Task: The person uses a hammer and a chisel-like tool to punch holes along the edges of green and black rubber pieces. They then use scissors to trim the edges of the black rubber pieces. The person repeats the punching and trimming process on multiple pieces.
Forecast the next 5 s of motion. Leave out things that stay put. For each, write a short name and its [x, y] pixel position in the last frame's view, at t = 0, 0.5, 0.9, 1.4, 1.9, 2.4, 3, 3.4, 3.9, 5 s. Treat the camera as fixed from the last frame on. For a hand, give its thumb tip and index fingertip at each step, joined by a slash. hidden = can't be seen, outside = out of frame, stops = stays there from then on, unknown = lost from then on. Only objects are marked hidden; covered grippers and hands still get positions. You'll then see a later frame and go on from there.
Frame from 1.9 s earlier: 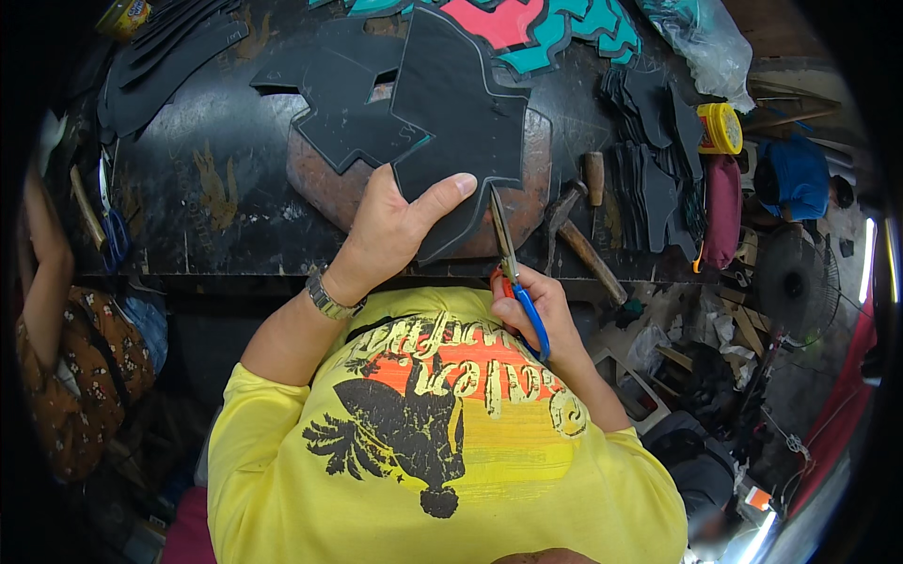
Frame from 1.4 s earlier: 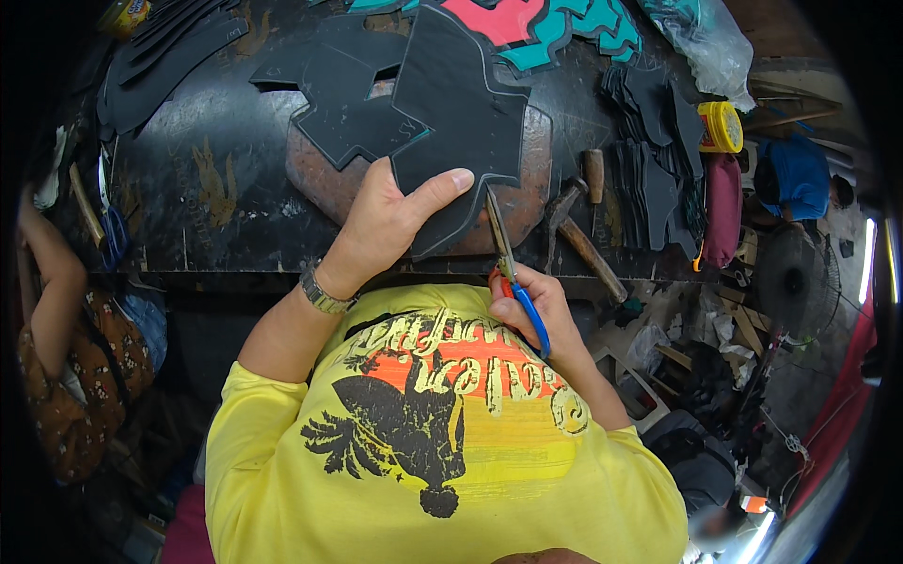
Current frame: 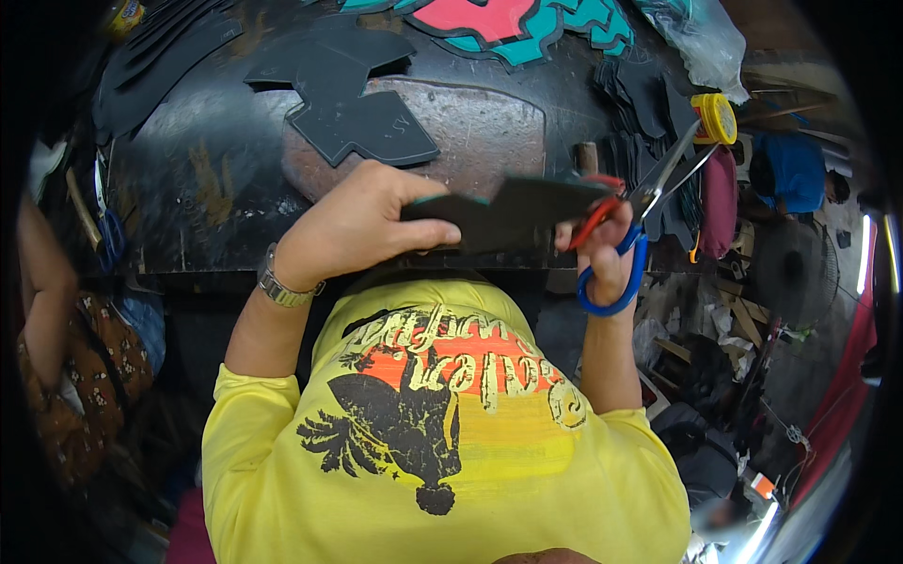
red and blue handled scissors: [628, 226] [623, 203] [524, 276] [510, 270] [509, 267] [512, 267] [507, 270] stops
black and teal rubber piece: [501, 216] [479, 166] [430, 126] [443, 133] stops
left hand: [450, 239]/[439, 224] [480, 216]/[484, 212] [440, 159]/[449, 150] [439, 161]/[465, 158] [436, 156]/[467, 158] [437, 158]/[468, 161] [440, 163]/[465, 166] [445, 169]/[463, 167] [443, 167]/[463, 170] [441, 162]/[461, 174]
right hand: [584, 249]/[586, 199] [555, 207]/[586, 181] [500, 327]/[503, 290] [491, 299]/[500, 295] [492, 299]/[500, 295] [488, 301]/[500, 291] [483, 303]/[498, 296] stops

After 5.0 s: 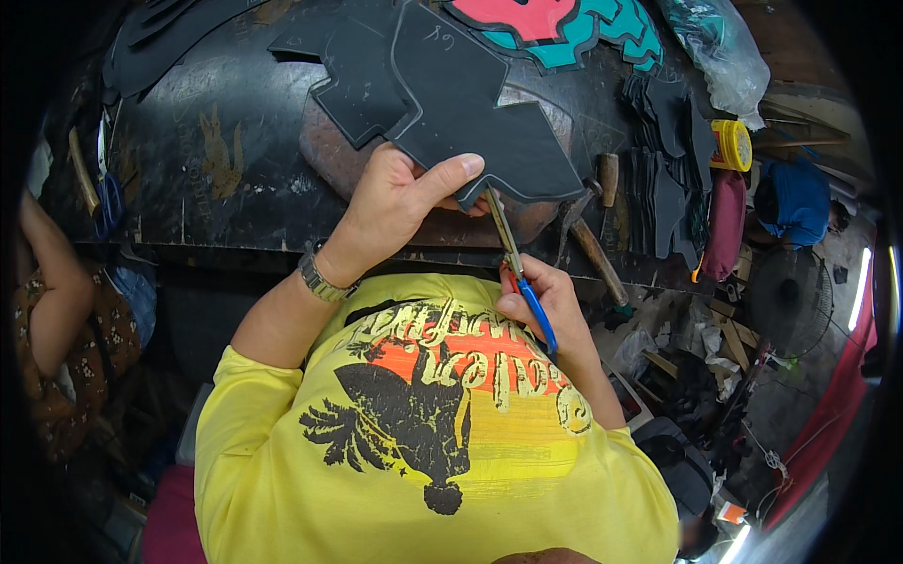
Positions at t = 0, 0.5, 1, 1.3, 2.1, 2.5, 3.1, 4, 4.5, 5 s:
red and blue handled scissors: [515, 271] [514, 272] [513, 273] [511, 272] [557, 39] [554, 50] stops
black and teal rubber piece: [473, 124] [473, 125] [472, 126] [468, 124] [410, 140] [513, 235] [472, 232] [477, 236] [482, 227] [486, 225]
wooden-handled awl: [610, 180] [610, 180] [610, 180] [610, 180] [610, 180] [610, 180] [610, 180] [567, 217] [570, 223] [572, 223]
left hand: [469, 157]/[486, 171] [469, 158]/[486, 173] [468, 158]/[485, 175] [466, 157]/[483, 175] [409, 189]/[424, 193] [465, 235]/[475, 271] [484, 180]/[480, 154] [485, 183]/[500, 161] [482, 198]/[496, 177] [482, 201]/[496, 177]
right hand: [485, 304]/[506, 295] [484, 305]/[506, 297] [482, 308]/[503, 298] [480, 310]/[504, 299] [550, 65]/[575, 47] [531, 237]/[505, 196] [540, 210]/[548, 213] [527, 195]/[543, 184] [529, 199]/[540, 192] [532, 203]/[545, 196]

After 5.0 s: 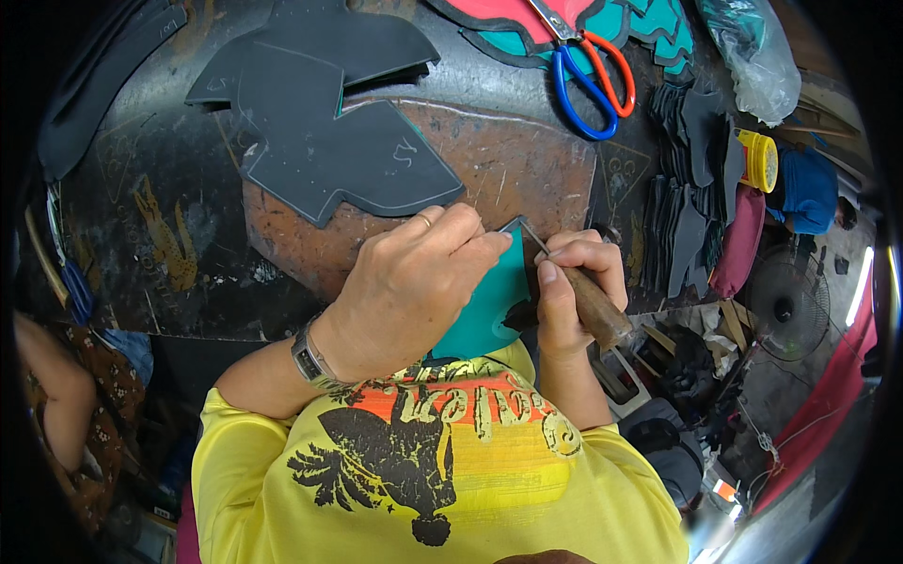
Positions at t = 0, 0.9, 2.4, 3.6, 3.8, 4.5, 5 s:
black and teal rubber piece: [487, 296] [482, 297] [476, 300] [472, 311] [469, 314] [472, 304] [471, 304]
wooden-handled awl: [586, 296] [575, 297] [550, 307] [542, 317] [531, 322] [564, 297] [557, 298]
left hand: [481, 263]/[498, 237] [459, 263]/[480, 242] [461, 261]/[479, 240] [454, 270]/[461, 249] [454, 269]/[465, 253] [451, 262]/[465, 246] [459, 260]/[456, 243]
right hand: [540, 264]/[557, 257] [529, 262]/[542, 259] [505, 266]/[520, 263] [495, 279]/[510, 276] [493, 278]/[504, 277] [511, 270]/[523, 261] [498, 265]/[513, 259]

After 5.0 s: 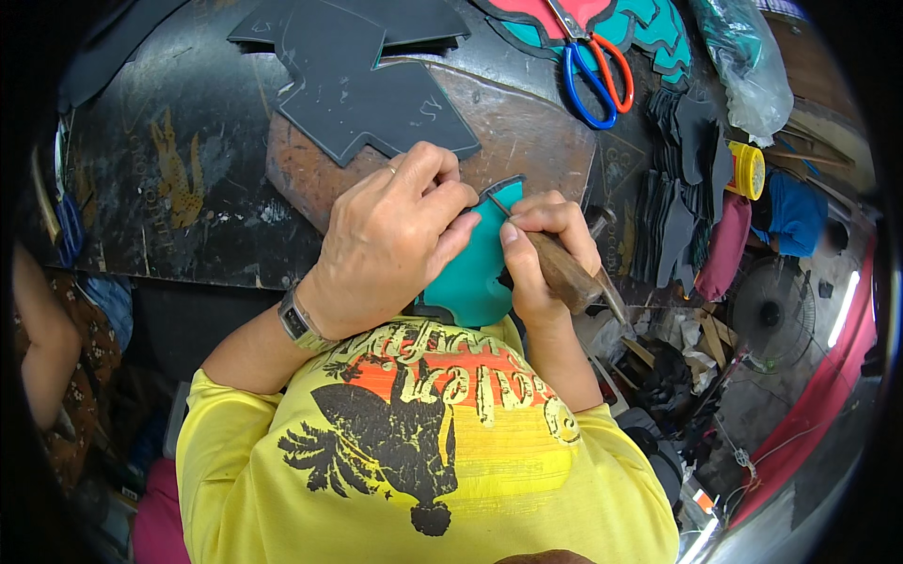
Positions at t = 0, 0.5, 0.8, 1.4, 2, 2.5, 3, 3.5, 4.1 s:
black and teal rubber piece: [473, 264] [465, 254] [457, 244] [448, 266] stops
wooden-handled awl: [556, 264] [542, 261] [558, 250] [520, 287] [539, 284] [536, 285] [519, 283] [530, 285] [529, 285]
left hand: [464, 221]/[464, 202] [461, 195]/[462, 181] [467, 169]/[470, 158] [458, 206]/[462, 192] [456, 210]/[470, 198] stops
right hand: [501, 229]/[516, 224] [499, 223]/[512, 221] [506, 214]/[521, 209] [482, 246]/[496, 241] [490, 246]/[509, 238] [488, 244]/[505, 237] stops

